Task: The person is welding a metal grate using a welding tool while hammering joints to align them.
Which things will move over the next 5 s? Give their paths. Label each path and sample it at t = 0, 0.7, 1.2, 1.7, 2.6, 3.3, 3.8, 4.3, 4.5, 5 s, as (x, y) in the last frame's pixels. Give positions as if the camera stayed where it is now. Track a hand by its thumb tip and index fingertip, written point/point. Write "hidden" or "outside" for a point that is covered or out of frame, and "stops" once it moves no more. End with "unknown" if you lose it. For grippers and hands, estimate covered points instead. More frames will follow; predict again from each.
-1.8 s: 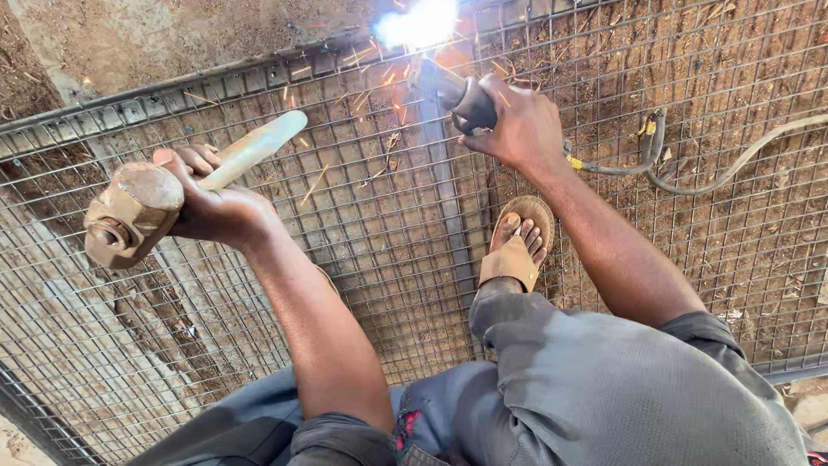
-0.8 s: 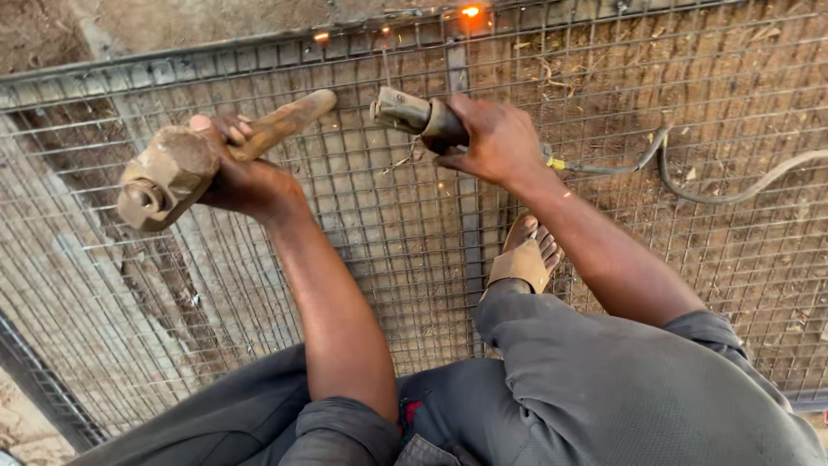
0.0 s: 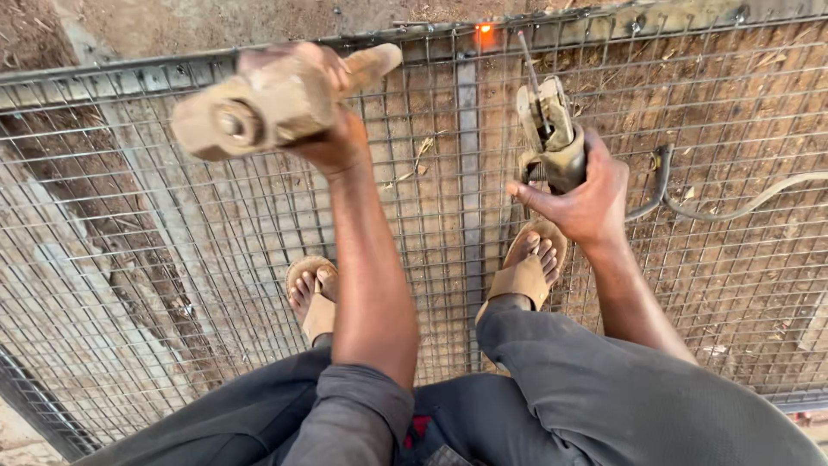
sledgehammer with wooden handle: (276, 101) (255, 123) (265, 118) (262, 99) (262, 102) (247, 119) (197, 98) (164, 113) stops
welding electrode holder with cable: (554, 136) (558, 134) (503, 117) (488, 108) (484, 116) (503, 113) (483, 119) (423, 117) (405, 118) (402, 123)
left hand: (297, 63)/(286, 54) (262, 94)/(264, 82) (305, 76)/(293, 76) (295, 60)/(286, 70) (286, 69)/(286, 69) (245, 90)/(257, 88) (212, 67)/(213, 70) (204, 83)/(129, 98) (218, 80)/(135, 102) (217, 87)/(133, 117)
right hand: (514, 180)/(556, 131) (518, 183)/(553, 137) (472, 164)/(503, 113) (461, 142)/(491, 99) (456, 147)/(481, 102) (465, 151)/(501, 106) (451, 154)/(476, 107) (402, 156)/(426, 107) (385, 154)/(411, 108) (385, 160)/(409, 122)

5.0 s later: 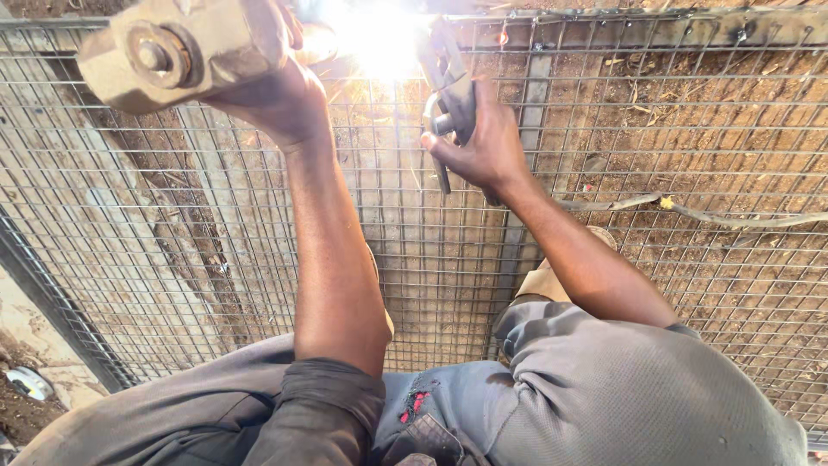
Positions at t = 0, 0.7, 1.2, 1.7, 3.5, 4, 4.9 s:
sledgehammer with wooden handle: (201, 49) (191, 48) (187, 52) (189, 52) (104, 17) outside outside
welding electrode holder with cable: (453, 97) (449, 93) (445, 94) (445, 96) (433, 88) (365, 106) (247, 86)
left hand: (263, 29)/(174, 50) (248, 20)/(179, 29) (243, 23)/(199, 28) (237, 11)/(217, 24) outside outside outside
right hand: (428, 134)/(459, 97) (426, 135)/(455, 97) (422, 136)/(454, 93) (423, 134)/(457, 84) (477, 113)/(445, 47) (386, 144)/(392, 75) (261, 125)/(267, 65)

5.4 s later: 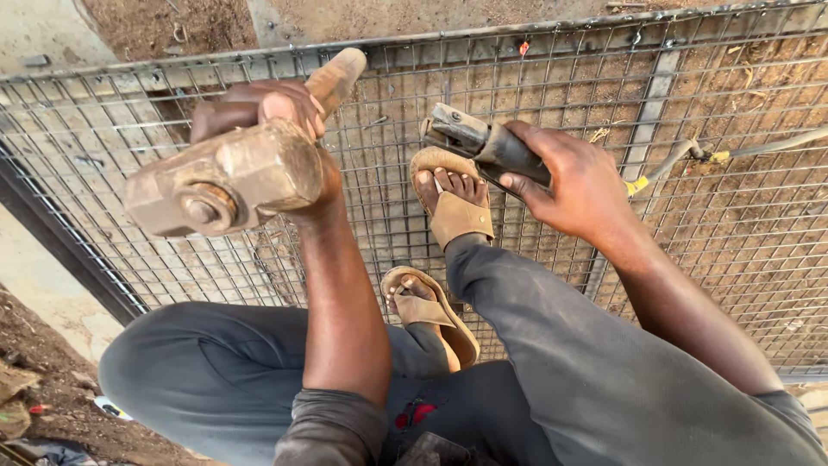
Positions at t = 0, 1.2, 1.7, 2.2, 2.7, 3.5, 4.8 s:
sledgehammer with wooden handle: (246, 162) (270, 175) (238, 157) (215, 154) (223, 149) (235, 146) (246, 175)
welding electrode holder with cable: (489, 145) (473, 134) (462, 118) (459, 102) (450, 109) (448, 111) (504, 111)
left hand: (267, 123)/(257, 109) (296, 170)/(310, 130) (276, 142)/(273, 120) (247, 94)/(237, 108) (253, 89)/(250, 98) (267, 100)/(260, 99) (283, 143)/(275, 124)
right hand: (503, 182)/(514, 122) (477, 185)/(494, 117) (463, 173)/(484, 116) (442, 165)/(471, 109) (438, 171)/(462, 117) (441, 169)/(461, 118) (478, 169)/(504, 117)

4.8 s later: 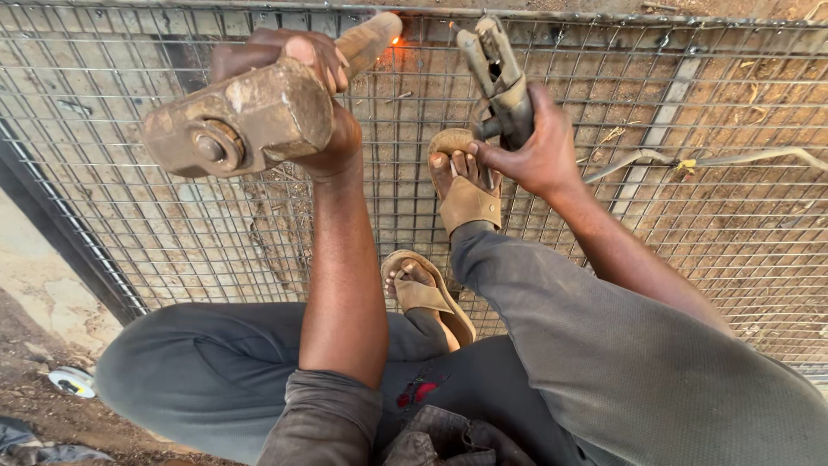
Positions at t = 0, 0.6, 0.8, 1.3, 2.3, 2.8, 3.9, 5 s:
sledgehammer with wooden handle: (259, 110) (246, 103) (279, 86) (394, 107) (269, 45) (321, 34) (211, 16) (217, 44)
welding electrode holder with cable: (502, 88) (498, 104) (533, 102) (543, 103) (495, 62) (463, 54) (729, 97) hidden
left hand: (300, 77)/(290, 63) (295, 57)/(283, 61) (353, 47)/(335, 32) (416, 76)/(413, 79) (318, 22)/(306, 13) (345, 43)/(361, 22) outside (268, 33)/(253, 13)
right hand: (474, 144)/(502, 95) (475, 149)/(510, 105) (494, 146)/(534, 111) (497, 140)/(538, 108) (460, 109)/(498, 59) (439, 95)/(476, 69) (537, 125)/(564, 118) (434, 114)/(456, 67)

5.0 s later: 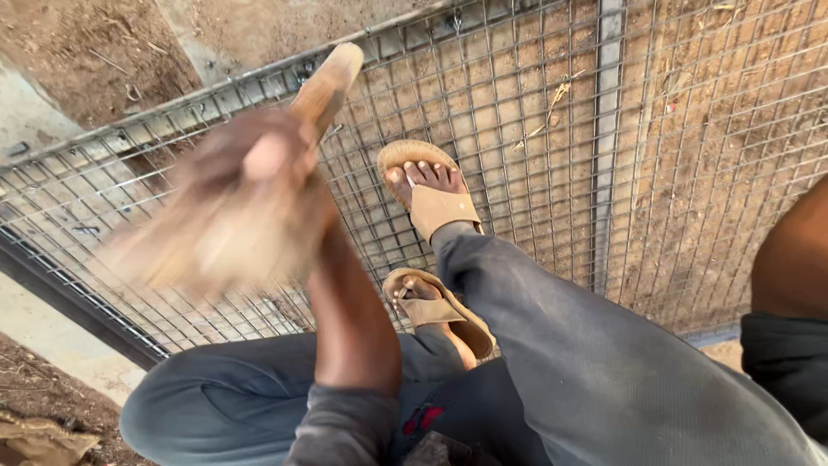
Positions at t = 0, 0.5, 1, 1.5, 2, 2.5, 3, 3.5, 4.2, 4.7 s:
sledgehammer with wooden handle: (233, 214) (262, 163) (308, 214) (366, 206) (351, 200) (363, 192) (363, 191) (361, 192) (365, 201) (355, 212)
welding electrode holder with cable: hidden (514, 59) (502, 54) (502, 46) (509, 49) (511, 49) (509, 49) (509, 43) (512, 45) (552, 36)
left hand: (271, 193)/(256, 174) (301, 109)/(287, 117) (341, 175)/(325, 171) (387, 196)/(394, 164) (386, 161)/(378, 160) (398, 148)/(383, 146) (406, 138)/(388, 146) (402, 144)/(387, 145) (406, 203)/(405, 165) (374, 166)/(383, 159)
right hand: (434, 185)/(446, 133) (512, 121)/(524, 53) (502, 110)/(521, 35) (505, 102)/(523, 23) (507, 104)/(522, 33) (511, 105)/(524, 33) (505, 102)/(523, 22) (505, 102)/(525, 23) (520, 105)/(528, 25) (542, 101)/(563, 13)

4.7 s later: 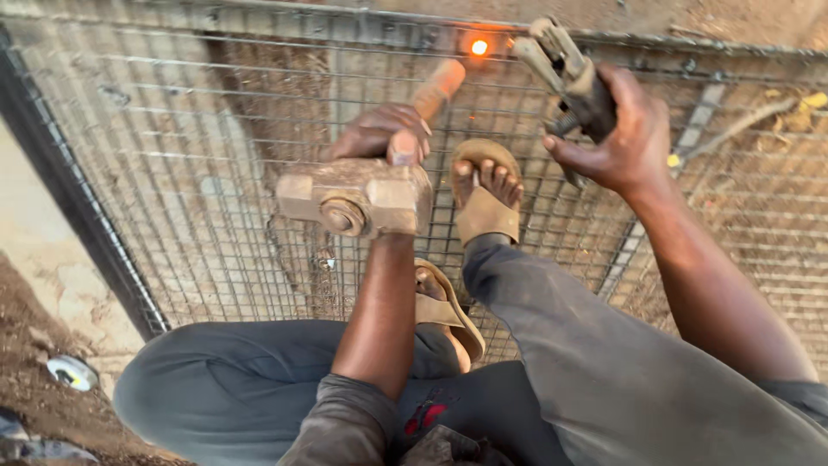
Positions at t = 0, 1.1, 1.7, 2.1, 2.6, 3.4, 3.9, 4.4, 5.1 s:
sledgehammer with wooden handle: (362, 184) (283, 175) hidden hidden hidden hidden hidden hidden hidden
welding electrode holder with cable: (574, 88) (551, 67) (463, 52) (451, 53) (450, 58) (449, 57) (468, 25) (380, 74) (504, 1)
left hand: (396, 148)/(401, 144) (316, 146)/(313, 130) unknown
right hand: (548, 141)/(589, 71) (536, 116)/(557, 54) (459, 104)/(478, 28) (455, 113)/(469, 30) (459, 119)/(468, 36) (465, 124)/(468, 27) (472, 104)/outside (395, 145)/(396, 58) (522, 84)/(499, 18)

